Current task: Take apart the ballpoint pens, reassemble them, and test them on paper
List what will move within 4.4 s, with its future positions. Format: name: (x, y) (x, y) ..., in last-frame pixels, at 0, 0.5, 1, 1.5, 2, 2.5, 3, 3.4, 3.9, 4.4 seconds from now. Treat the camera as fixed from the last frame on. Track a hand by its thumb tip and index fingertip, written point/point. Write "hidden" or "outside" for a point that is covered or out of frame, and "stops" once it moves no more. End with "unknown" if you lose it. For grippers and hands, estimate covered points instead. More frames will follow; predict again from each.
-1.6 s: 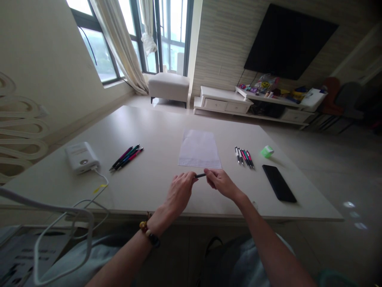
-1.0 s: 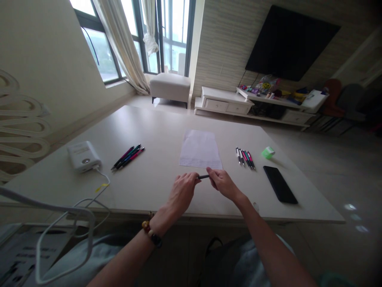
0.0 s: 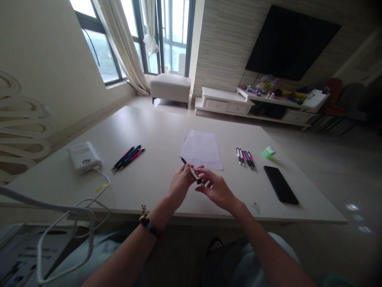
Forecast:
white pen with black grip: (192, 171) (232, 164) (234, 164) (218, 165) (222, 164) (221, 165) (223, 166) (231, 160) (216, 162) (234, 152)
white sheet of paper: (201, 149) (201, 149) (206, 156) (204, 158) (203, 158) (203, 158) (203, 158) (199, 152) stops
left hand: (192, 163)/(195, 169) (200, 182)/(200, 168) (204, 192)/(202, 180) (209, 196)/(209, 184) (209, 196)/(209, 184) (209, 196)/(209, 184) (209, 196)/(209, 184) (202, 184)/(202, 175) (217, 179)/(215, 186) (203, 181)/(205, 182)
right hand: (197, 188)/(196, 171) (241, 149)/(239, 158) (246, 148)/(242, 156) (224, 152)/(211, 163) (211, 159)/(210, 166) (213, 166)/(211, 170) (214, 164)/(211, 166) (226, 158)/(232, 149) (208, 167)/(211, 156) (234, 159)/(233, 161)

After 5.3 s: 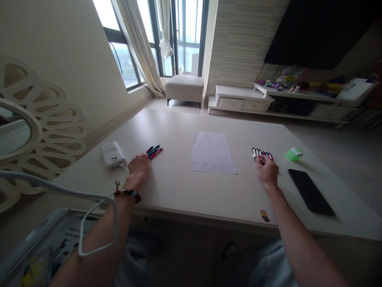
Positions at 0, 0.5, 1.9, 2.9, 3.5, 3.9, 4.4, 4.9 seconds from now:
red ballpoint pen: (153, 155) (210, 158) (214, 176) (212, 175) (212, 173) (212, 174) (211, 175) (211, 177)
black pen grip section: hidden (205, 147) hidden (219, 175) (220, 172) (220, 173) (221, 174) (218, 176)
left hand: (152, 159)/(149, 160) (216, 165)/(214, 168) (213, 176)/(213, 181) (212, 175)/(211, 180) (210, 174)/(210, 180) (205, 177)/(210, 181) (201, 181)/(210, 182) (201, 183)/(211, 184)
right hand: (258, 157)/(257, 157) (217, 167)/(213, 179) (221, 173)/(220, 178) (220, 173)/(218, 176) (221, 173)/(221, 172) (219, 174)/(219, 174) stops

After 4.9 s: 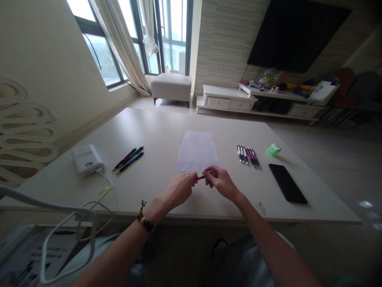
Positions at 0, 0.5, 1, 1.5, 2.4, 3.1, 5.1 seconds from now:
red ballpoint pen: (196, 178) (196, 177) (194, 176) (197, 187) (198, 188) (197, 185) (196, 179)
black pen grip section: (204, 176) (204, 175) (212, 166) (223, 157) (211, 182) stops
thin pen refill: hidden hidden (202, 171) (208, 174) (204, 176) (204, 171) (216, 178)
left hand: (187, 185)/(197, 185) (190, 182)/(199, 182) (199, 175)/(202, 179) (206, 181)/(205, 190) stops
right hand: (204, 174)/(203, 174) (205, 174)/(205, 173) (211, 168)/(212, 163) (224, 156)/(226, 148) (209, 168)/(206, 169) (211, 170)/(210, 174) (243, 176)/(244, 179)

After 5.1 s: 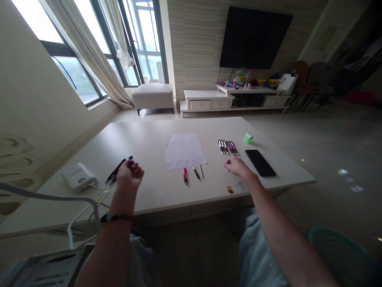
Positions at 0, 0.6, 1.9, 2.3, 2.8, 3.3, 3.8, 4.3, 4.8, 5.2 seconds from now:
red ballpoint pen: (186, 175) (186, 172) (189, 172) (186, 172) (181, 169) (178, 170) (182, 172) (188, 177) (186, 175) (184, 174)
thin pen refill: (202, 171) (202, 173) (193, 157) (189, 165) (181, 158) (178, 160) (184, 162) (191, 167) (188, 166) (186, 164)
right hand: (224, 164)/(225, 167) (200, 169)/(202, 168) (192, 157)/(194, 158) (190, 163)/(190, 164) (199, 161)/(199, 161) (196, 166)/(198, 166) (200, 168)/(200, 170) (197, 154)/(197, 156) (189, 162)/(189, 164) (194, 170)/(195, 171)

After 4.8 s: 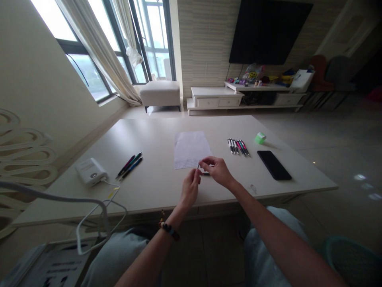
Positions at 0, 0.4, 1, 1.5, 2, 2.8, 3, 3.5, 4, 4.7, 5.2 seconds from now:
black pen grip section: (206, 174) (205, 172) (207, 154) (200, 164) (202, 167) (202, 168) (202, 168) (202, 169) (202, 169) (202, 169) (199, 167)
left hand: (199, 170)/(202, 177) (197, 169)/(200, 175) (201, 171)/(203, 178) (201, 172)/(202, 173) (201, 173)/(204, 170) (198, 174)/(199, 171) (198, 174)/(199, 171) (198, 174)/(200, 172) (198, 174)/(200, 172) (199, 174)/(200, 172) (196, 170)/(197, 169)
right hand: (201, 161)/(200, 163) (203, 169)/(204, 170) (208, 152)/(208, 149) (200, 163)/(202, 160) (203, 166)/(204, 171) (206, 162)/(213, 176) (205, 163)/(210, 176) (205, 164)/(210, 177) (205, 164)/(212, 176) (205, 165)/(211, 175) (204, 163)/(207, 173)

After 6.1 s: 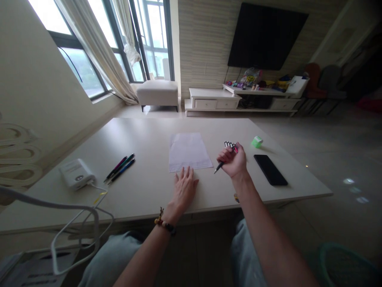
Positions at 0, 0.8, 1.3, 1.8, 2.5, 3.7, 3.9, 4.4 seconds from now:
red ballpoint pen: (227, 158) (216, 152) (205, 151) (210, 157) (208, 157) (211, 152) (224, 148) (225, 147)
black pen grip section: (219, 167) (210, 163) (198, 157) (201, 162) (200, 163) (213, 162) (228, 155) (227, 153)
left hand: (196, 180)/(195, 169) (200, 186)/(196, 175) (200, 186)/(197, 175) (201, 186)/(198, 176) (201, 186)/(198, 175) (210, 176)/(211, 179) (205, 178)/(207, 179) (148, 169)/(148, 170)
right hand: (235, 140)/(232, 152) (219, 137)/(215, 142) (197, 149)/(196, 153) (201, 160)/(199, 163) (201, 159)/(198, 163) (213, 164)/(212, 166) (225, 155)/(225, 156) (224, 152)/(228, 151)

